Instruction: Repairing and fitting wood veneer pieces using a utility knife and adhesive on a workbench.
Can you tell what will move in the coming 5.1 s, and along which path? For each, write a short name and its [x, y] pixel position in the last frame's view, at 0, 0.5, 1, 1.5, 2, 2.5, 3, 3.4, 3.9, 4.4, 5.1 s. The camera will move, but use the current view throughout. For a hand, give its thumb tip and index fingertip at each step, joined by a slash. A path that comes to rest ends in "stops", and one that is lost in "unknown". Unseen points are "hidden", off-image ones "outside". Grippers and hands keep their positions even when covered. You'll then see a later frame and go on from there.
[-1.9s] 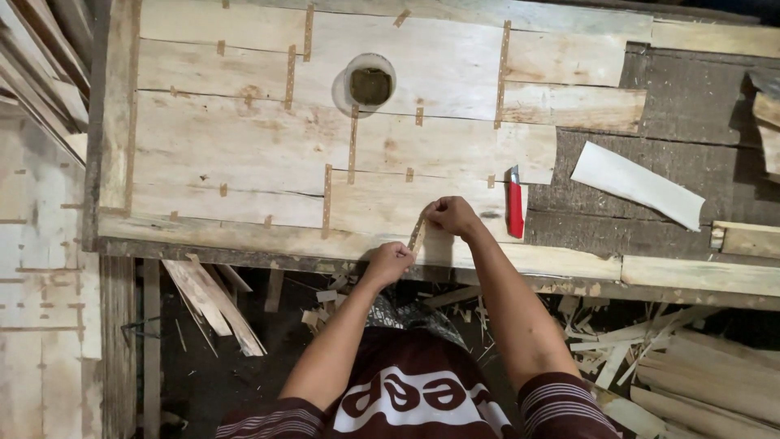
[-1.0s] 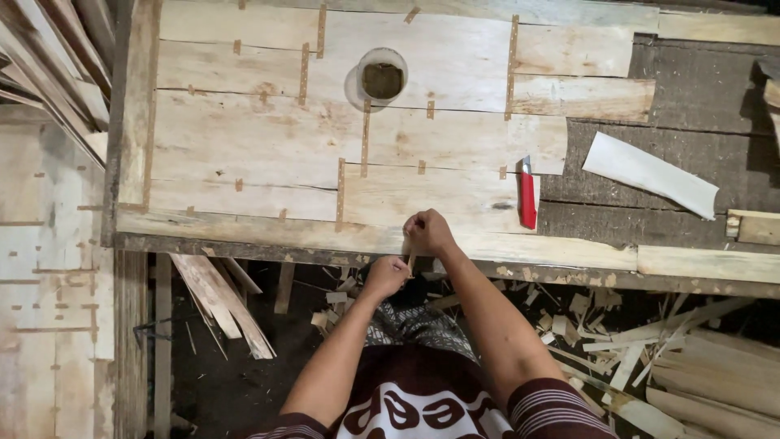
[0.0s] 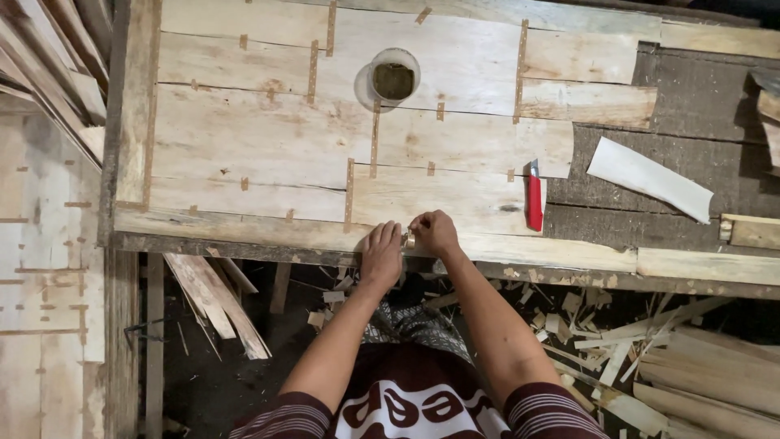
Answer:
left hand: [399, 248]/[397, 223] [392, 251]/[397, 225] [394, 250]/[398, 225] [392, 252]/[398, 226] [395, 250]/[398, 226] [394, 253]/[397, 226] [393, 252]/[397, 225] [396, 249]/[397, 225] [412, 262]/[409, 248] [403, 246]/[393, 244] [411, 260]/[403, 278]

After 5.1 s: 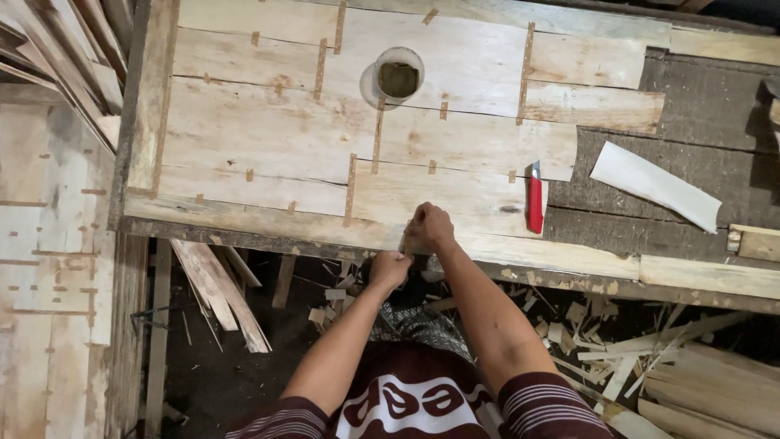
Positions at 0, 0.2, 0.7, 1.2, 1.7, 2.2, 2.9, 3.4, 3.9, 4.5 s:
strip of brown paper tape: [403, 245] [404, 246] [427, 261] [395, 232] [396, 232] [395, 229] [394, 230] [393, 236] [399, 243] [399, 239]
left hand: [412, 257]/[402, 274] [415, 256]/[402, 272] [435, 272]/[425, 274] [394, 235]/[388, 239] [392, 235]/[388, 237] [392, 231]/[386, 235] [390, 232]/[384, 238] [391, 239]/[385, 241] [397, 245]/[391, 250] [392, 241]/[390, 246]
right hand: [406, 231]/[418, 219] [405, 231]/[417, 220] [407, 229]/[418, 221] [407, 234]/[417, 219] [414, 228]/[422, 222] [410, 227]/[418, 221] [412, 227]/[415, 225] [407, 238]/[418, 226] [417, 242]/[421, 230] [427, 242]/[423, 226]

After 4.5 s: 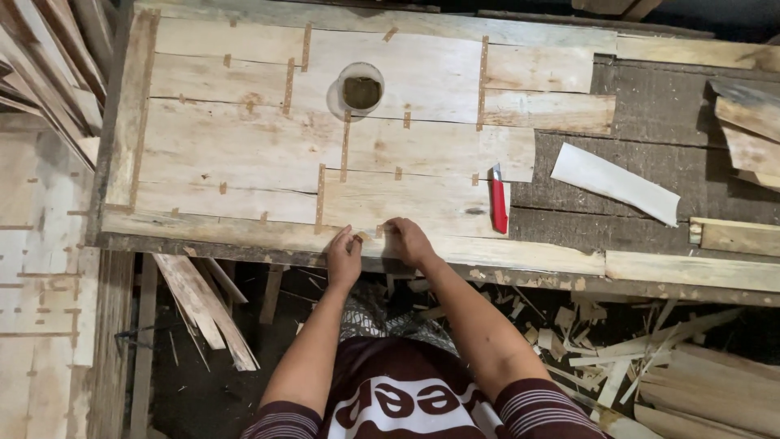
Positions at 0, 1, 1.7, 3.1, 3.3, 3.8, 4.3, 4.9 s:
strip of brown paper tape: [364, 237] [373, 193] [423, 218] [460, 253] [458, 253] [457, 253] [461, 252] [464, 251]
left hand: [358, 238]/[356, 244] [367, 200]/[367, 211] [417, 229]/[418, 234] [459, 266]/[454, 269] [457, 269]/[453, 267] [454, 268]/[451, 270] [461, 267]/[455, 269] [462, 266]/[455, 267]
right hand: [393, 238]/[388, 223] [374, 189]/[378, 181] [435, 205]/[437, 209] [465, 238]/[468, 236] [466, 237]/[468, 236] [465, 236]/[465, 235] [462, 239]/[475, 229] [465, 245]/[475, 230]

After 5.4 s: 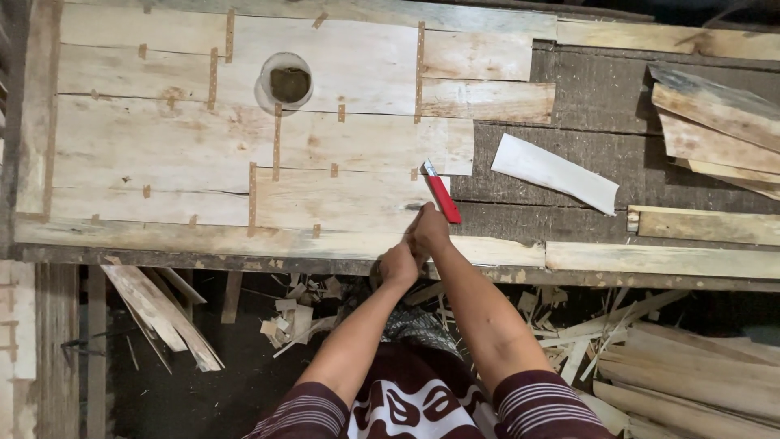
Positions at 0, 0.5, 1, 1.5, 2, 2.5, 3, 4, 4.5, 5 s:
red utility knife: [441, 193] [441, 193] [441, 193] [441, 193] [441, 193] [441, 193] [441, 193] [441, 193] [439, 188] [405, 171]
strip of brown paper tape: [411, 240] [404, 236] [396, 232] [396, 232] [394, 232] [394, 234] [392, 238] [388, 236] [366, 214] [319, 171]
left hand: [418, 255]/[412, 246] [441, 271]/[434, 265] [393, 238]/[388, 232] [391, 239]/[387, 235] [391, 237]/[387, 232] [392, 240]/[389, 238] [393, 242]/[389, 240] [390, 238]/[385, 235] [370, 216]/[368, 216] [317, 168]/[315, 167]
right hand: [421, 215]/[423, 216] [417, 217]/[422, 215] [414, 238]/[423, 221] [409, 226]/[423, 223] [409, 238]/[425, 225] [411, 242]/[424, 222] [415, 223]/[427, 224] [413, 236]/[423, 225] [432, 206]/[450, 191] [403, 181]/[415, 170]

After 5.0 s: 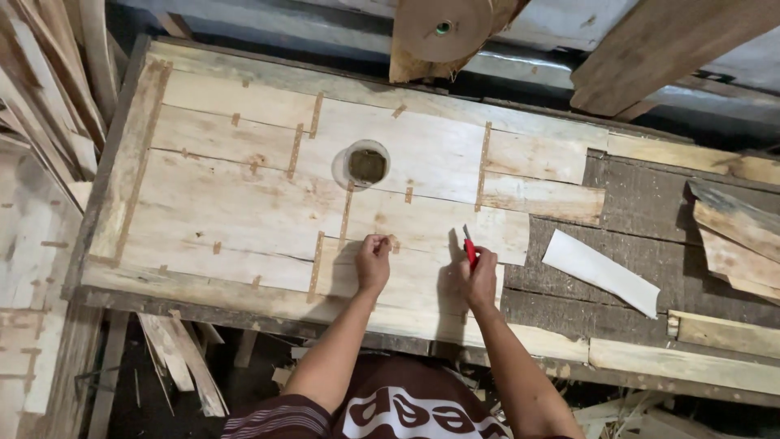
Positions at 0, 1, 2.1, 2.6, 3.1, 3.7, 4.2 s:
red utility knife: [469, 250] [406, 180] [525, 246] [503, 261] stops
clear plastic cup: [367, 165] [374, 170] [508, 232] [522, 236] stops
white veneer piece: [601, 272] [601, 272] [601, 272] [601, 272] [610, 276] [585, 292] [584, 294]
strip of brown paper tape: [390, 243] [353, 173] hidden [441, 265] hidden hidden hidden
left hand: [388, 240]/[386, 238] [360, 179]/[359, 177] [471, 231]/[462, 220] [442, 262]/[435, 263] [487, 277]/[482, 280] [504, 286]/[497, 290] [518, 282]/[505, 270]
right hand: [467, 260]/[478, 250] [397, 181]/[402, 169] [517, 243]/[517, 234] [504, 268]/[514, 250] [555, 280]/[557, 266] [554, 296]/[570, 264] [562, 302]/[572, 271]

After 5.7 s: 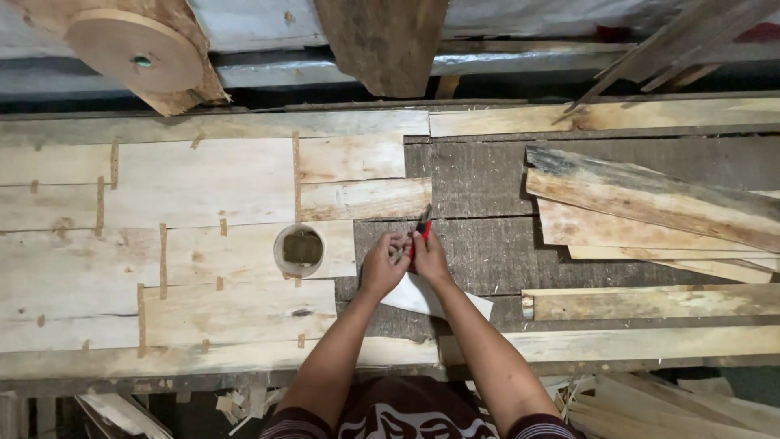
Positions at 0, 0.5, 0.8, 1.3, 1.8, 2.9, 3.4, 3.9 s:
red utility knife: [422, 232] [429, 190] [428, 187] [430, 177] [420, 152] [434, 153] stops
left hand: [408, 252]/[399, 237] [389, 181]/[377, 157] [391, 182]/[379, 158] [392, 181]/[381, 159] [390, 175]/[379, 166] [390, 174]/[382, 147] [386, 176]/[382, 149] [384, 177]/[382, 151]
right hand: [415, 233]/[412, 230] [420, 188]/[423, 185] [418, 183]/[422, 180] [422, 175]/[423, 176] [414, 152]/[416, 146] [426, 151]/[435, 142] stops

